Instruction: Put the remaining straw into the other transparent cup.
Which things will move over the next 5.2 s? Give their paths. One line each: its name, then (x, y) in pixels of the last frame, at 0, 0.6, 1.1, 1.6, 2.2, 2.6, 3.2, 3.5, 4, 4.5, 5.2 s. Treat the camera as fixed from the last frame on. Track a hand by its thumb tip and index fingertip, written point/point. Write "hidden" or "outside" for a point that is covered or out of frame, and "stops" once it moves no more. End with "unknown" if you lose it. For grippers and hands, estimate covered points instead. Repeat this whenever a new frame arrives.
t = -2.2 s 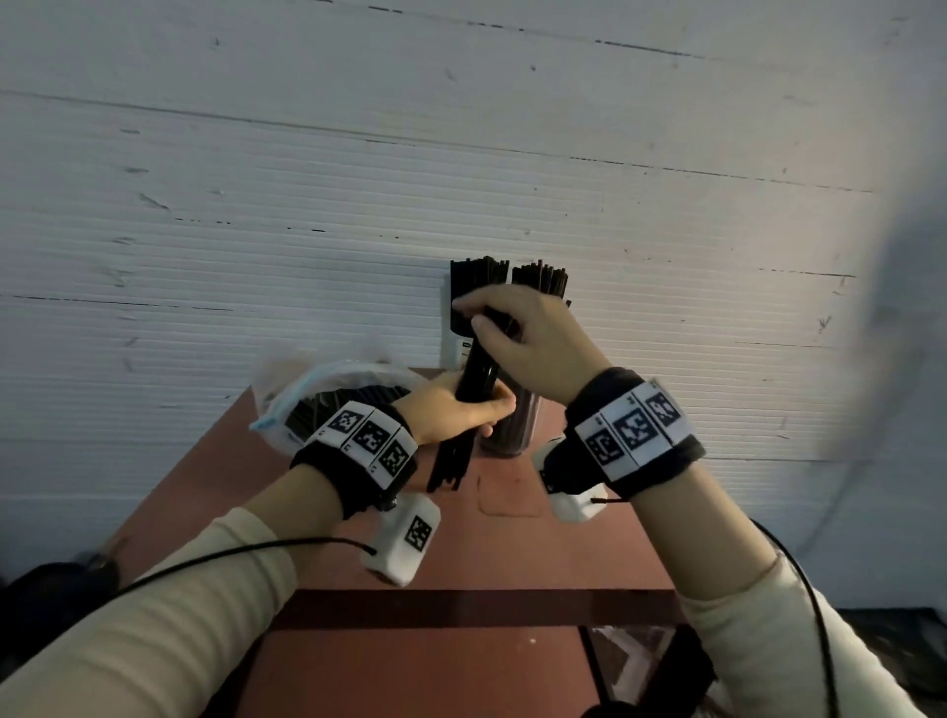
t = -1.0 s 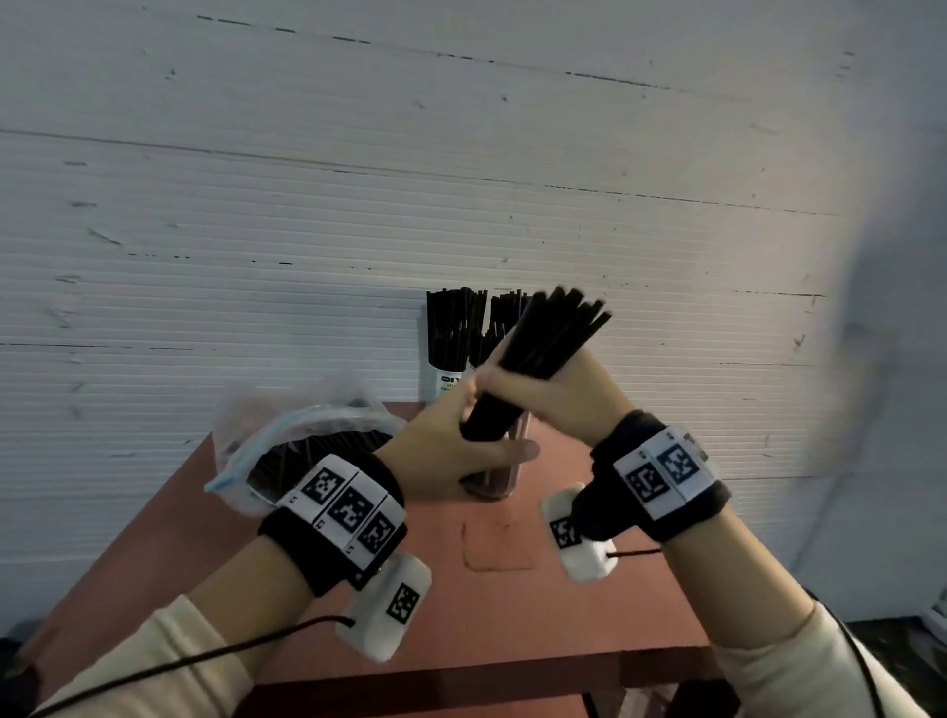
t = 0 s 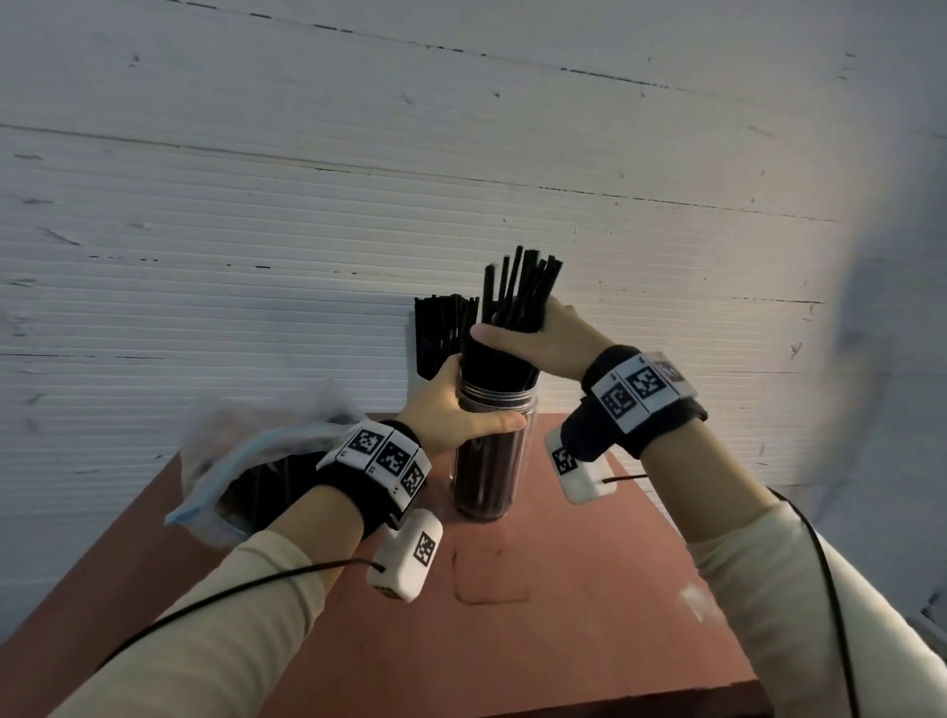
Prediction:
bundle of black straws: (512, 333) (495, 377) hidden hidden hidden hidden hidden hidden hidden hidden hidden
bundle of black straws: hidden hidden hidden (296, 502) (294, 486) (312, 491) (362, 491) (422, 466) (446, 476) (428, 470) (486, 422)
clear zip plastic bag: (263, 466) (263, 466) (263, 466) (262, 500) (268, 485) (261, 491) (261, 464) stops
left hand: (528, 421)/(487, 364) (525, 411)/(482, 354) (364, 395)/(373, 363) (248, 469)/(289, 454) (254, 450)/(291, 431) (251, 457)/(295, 435) (352, 517)/(378, 440) (427, 466)/(413, 472) (503, 465)/(478, 479) (479, 471)/(452, 523) (526, 469)/(516, 470)
right hand: (464, 328)/(485, 340) (483, 335)/(476, 299) (405, 362)/(402, 328) (263, 520)/(276, 475) (295, 531)/(287, 506) (321, 496)/(293, 482) (395, 519)/(358, 507) (450, 497)/(403, 460) (442, 391)/(421, 366) (409, 422)/(431, 335) (437, 407)/(459, 411)

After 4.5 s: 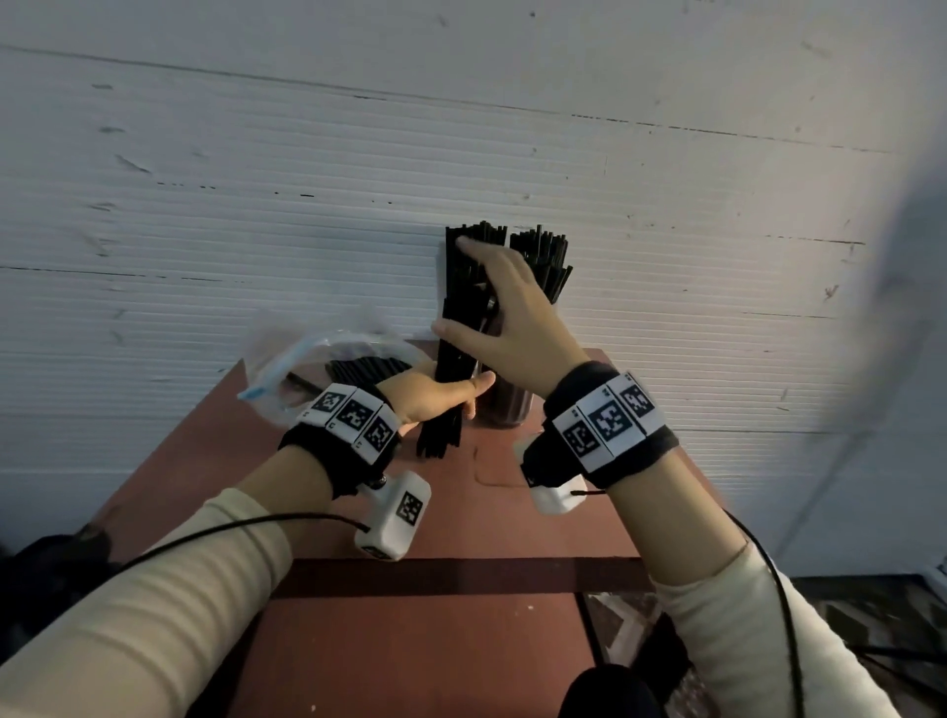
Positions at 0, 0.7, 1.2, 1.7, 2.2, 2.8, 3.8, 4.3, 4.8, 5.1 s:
bundle of black straws: (454, 370) (506, 322) (587, 193) (539, 248) (520, 280) hidden hidden hidden hidden hidden
left hand: (499, 373)/(474, 417) (539, 365)/(530, 365) (539, 331)/(513, 274) (534, 332)/(510, 283) (535, 331)/(511, 284) (535, 329)/(514, 284) (306, 353)/(339, 340) (315, 342)/(345, 331) (308, 341)/(339, 326) (312, 330)/(339, 313)
right hand: (439, 318)/(460, 244) (463, 305)/(482, 311) (573, 158)/(577, 172) (507, 242)/(521, 257) (520, 226)/(506, 213) (506, 262)/(494, 231) (321, 392)/(339, 405) (344, 391)/(365, 374) (352, 400)/(339, 378) (349, 387)/(334, 379)

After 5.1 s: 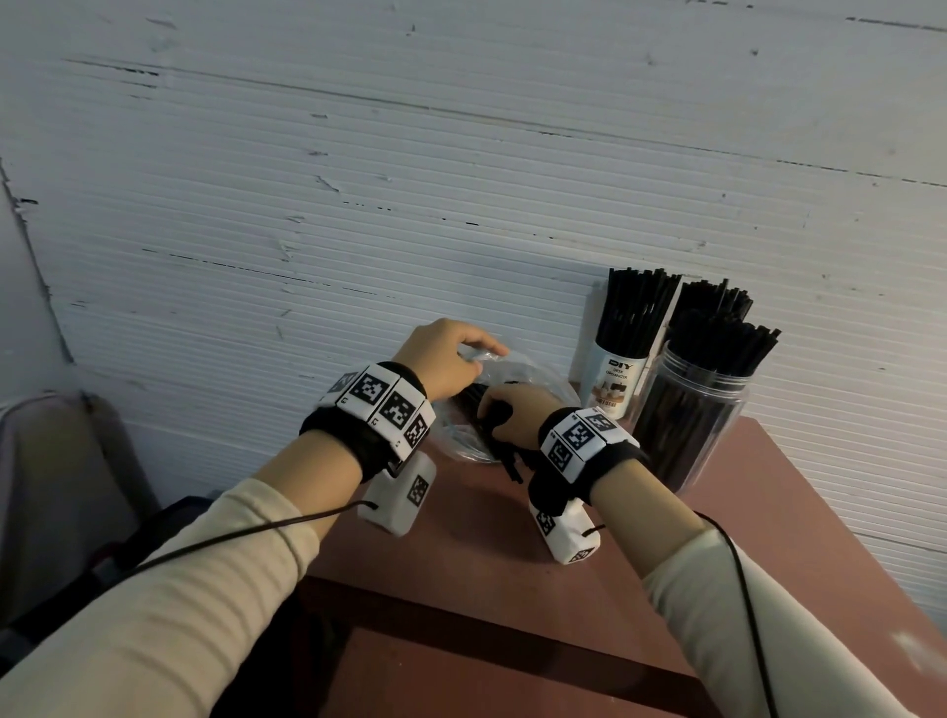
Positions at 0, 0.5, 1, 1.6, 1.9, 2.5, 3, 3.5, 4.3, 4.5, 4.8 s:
bundle of black straws: (493, 423) (506, 420) (613, 436) (676, 400) (641, 434) (636, 434) (703, 433) (843, 264) (745, 304) (738, 313) (728, 331)
left hand: (478, 364)/(508, 351) (487, 374)/(510, 352) (613, 482)/(633, 401) (718, 412)/(693, 423) (683, 441)/(667, 442) (688, 450)/(644, 487) (729, 493)/(708, 485) (773, 403)/(670, 290) (726, 409)/(695, 337) (725, 407)/(691, 335) (726, 405)/(690, 329)
right hand: (498, 424)/(481, 412) (530, 430)/(511, 416) (649, 474)/(620, 451) (711, 321)/(727, 257) (652, 359)/(644, 310) (646, 368)/(660, 303) (660, 417)/(666, 418) (818, 223)/(819, 232) (703, 293)/(726, 307) (715, 295)/(759, 246) (736, 281)/(747, 229)

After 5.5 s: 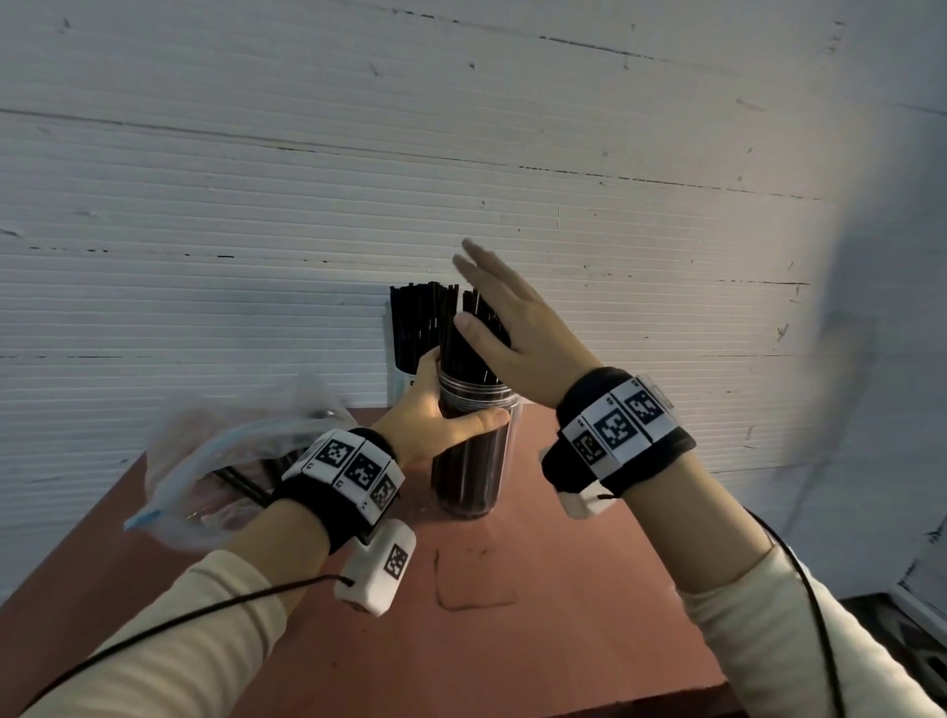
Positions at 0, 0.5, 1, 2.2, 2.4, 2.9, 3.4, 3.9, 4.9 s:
bundle of black straws: (259, 477) (259, 477) (259, 477) (259, 493) (255, 492) (254, 498) (261, 508) (272, 521) (405, 518)
clear zip plastic bag: (240, 465) (240, 465) (240, 465) (259, 472) (260, 467) (269, 472) (273, 479) (283, 483) (262, 463)
left hand: (502, 413)/(456, 346) (504, 428)/(457, 355) (313, 417)/(332, 397) (197, 465)/(278, 418) (215, 462)/(280, 416) (220, 462)/(287, 408) (223, 468)/(284, 413) (265, 488)/(294, 425) (468, 480)/(451, 509)
right hand: (462, 309)/(459, 255) (455, 337)/(440, 301) (381, 351)/(374, 334) (270, 518)/(275, 457) (282, 520)/(270, 477) (323, 509)/(272, 509) (316, 541)/(307, 515) (379, 528)/(340, 521) (395, 405)/(372, 343)

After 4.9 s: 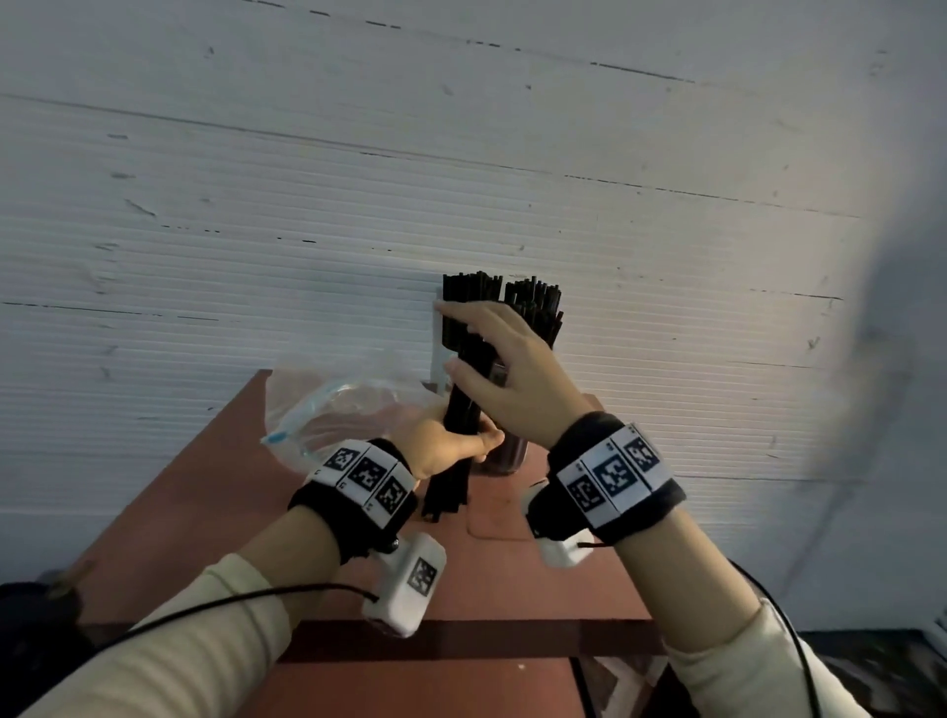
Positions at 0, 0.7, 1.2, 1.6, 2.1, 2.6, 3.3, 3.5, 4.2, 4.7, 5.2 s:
bundle of black straws: (462, 417) (494, 401) (591, 256) (577, 259) (570, 260) (539, 302) hidden hidden hidden hidden hidden
clear plastic jar: (505, 437) (505, 437) (505, 437) (505, 437) (505, 437) (505, 437) (505, 437) (505, 437) (505, 437) (542, 403) (579, 359)
left hand: (501, 431)/(485, 452) (529, 459)/(520, 439) (552, 363)/(478, 281) (542, 371)/(528, 328) (542, 351)/(529, 335) (540, 381)/(516, 328) (521, 390)/(495, 342) (521, 390)/(499, 340) (508, 387)/(505, 350) (505, 359)/(487, 338) (492, 345)/(444, 326)
right hand: (451, 355)/(437, 307) (445, 419)/(449, 394) (572, 234)/(578, 247) (563, 231)/(571, 245) (549, 235)/(565, 251) (510, 292)/(533, 304) (529, 313)/(524, 295) (524, 303)/(523, 266) (521, 337)/(562, 274) (535, 368)/(559, 336) (574, 338)/(605, 331)

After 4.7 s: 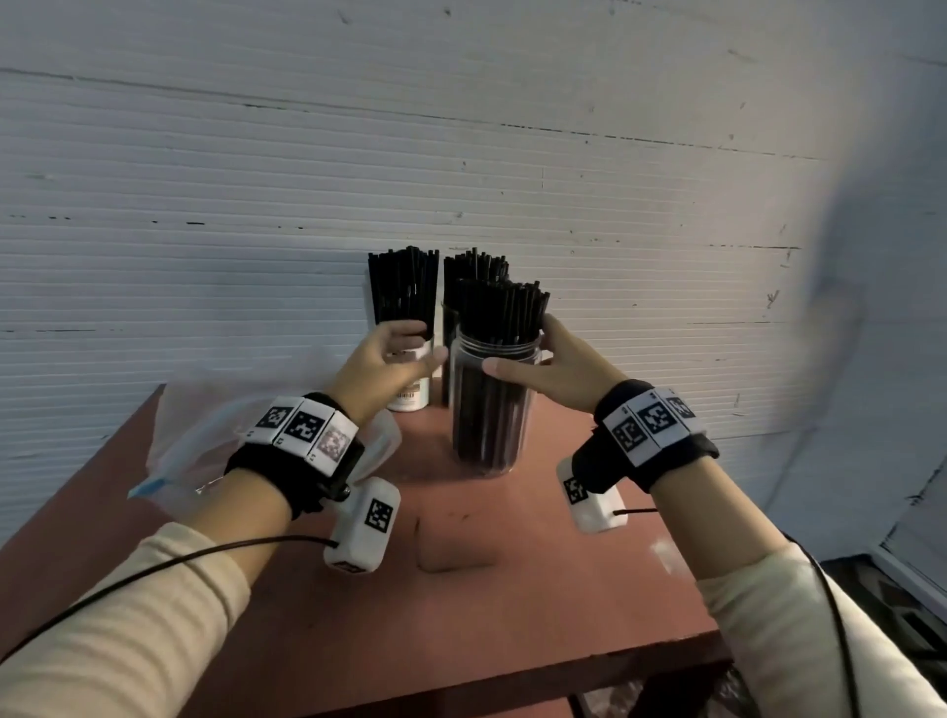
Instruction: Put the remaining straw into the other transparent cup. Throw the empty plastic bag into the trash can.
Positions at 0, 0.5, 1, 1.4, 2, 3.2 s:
clear plastic jar: (491, 404) (532, 342) (514, 333) stops
clear zip plastic bag: (237, 432) (237, 432) (237, 432) (237, 432) (267, 370) (331, 340)
left hand: (446, 351)/(424, 326) (435, 332)/(379, 314) (433, 325)/(361, 306) (337, 359)/(333, 340) (241, 326)/(234, 293) (255, 348)/(227, 286)
right hand: (481, 361)/(509, 317) (528, 316)/(562, 305) (531, 308)/(588, 287) (387, 387)/(388, 386) (334, 394)/(346, 377) (399, 333)/(417, 293)

